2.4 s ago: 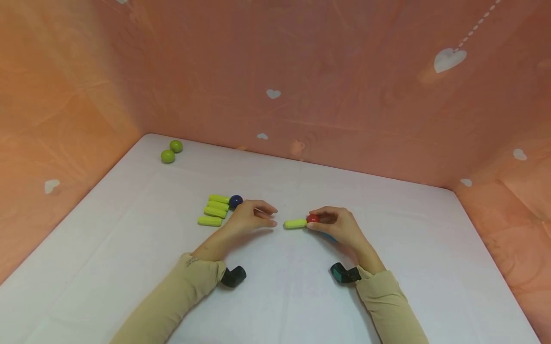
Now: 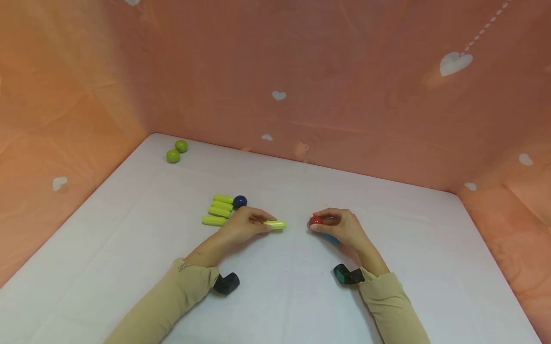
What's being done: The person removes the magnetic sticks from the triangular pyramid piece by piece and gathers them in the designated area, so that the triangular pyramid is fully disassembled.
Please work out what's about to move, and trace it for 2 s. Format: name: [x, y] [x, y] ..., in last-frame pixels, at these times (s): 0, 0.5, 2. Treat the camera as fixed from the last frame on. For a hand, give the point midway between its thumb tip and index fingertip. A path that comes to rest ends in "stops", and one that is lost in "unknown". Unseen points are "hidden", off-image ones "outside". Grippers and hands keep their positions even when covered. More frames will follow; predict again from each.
yellow-green magnetic stick: [275, 225] [250, 227] [211, 227]
left hand: [269, 225] [243, 228] [206, 227]

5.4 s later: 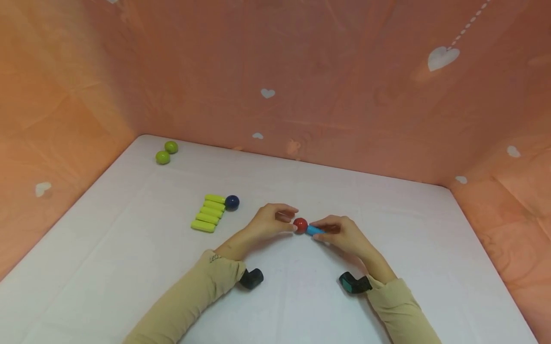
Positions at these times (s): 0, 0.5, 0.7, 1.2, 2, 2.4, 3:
red magnetic ball: [300, 226] [293, 224] [293, 224] [286, 220] [281, 200] [285, 190] [295, 172]
left hand: [294, 220] [295, 223] [295, 224] [289, 222] [282, 199] [285, 190] [295, 172]

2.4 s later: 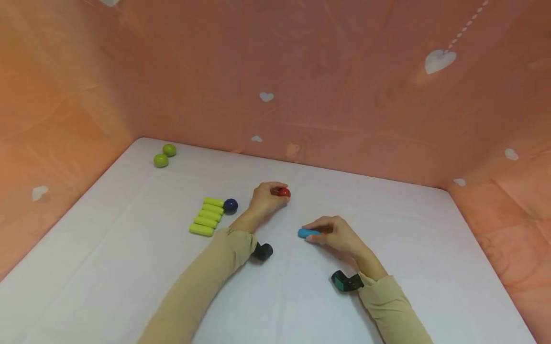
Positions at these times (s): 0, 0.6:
red magnetic ball: [284, 193] [294, 175]
left hand: [284, 192] [294, 174]

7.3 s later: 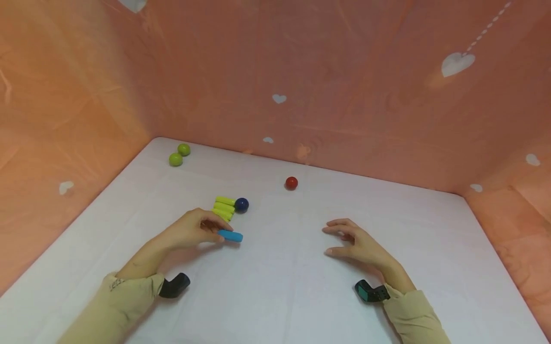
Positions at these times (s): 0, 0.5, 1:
blue magnetic stick: [230, 235] [211, 239] [207, 238]
left hand: [224, 237] [205, 240] [201, 239]

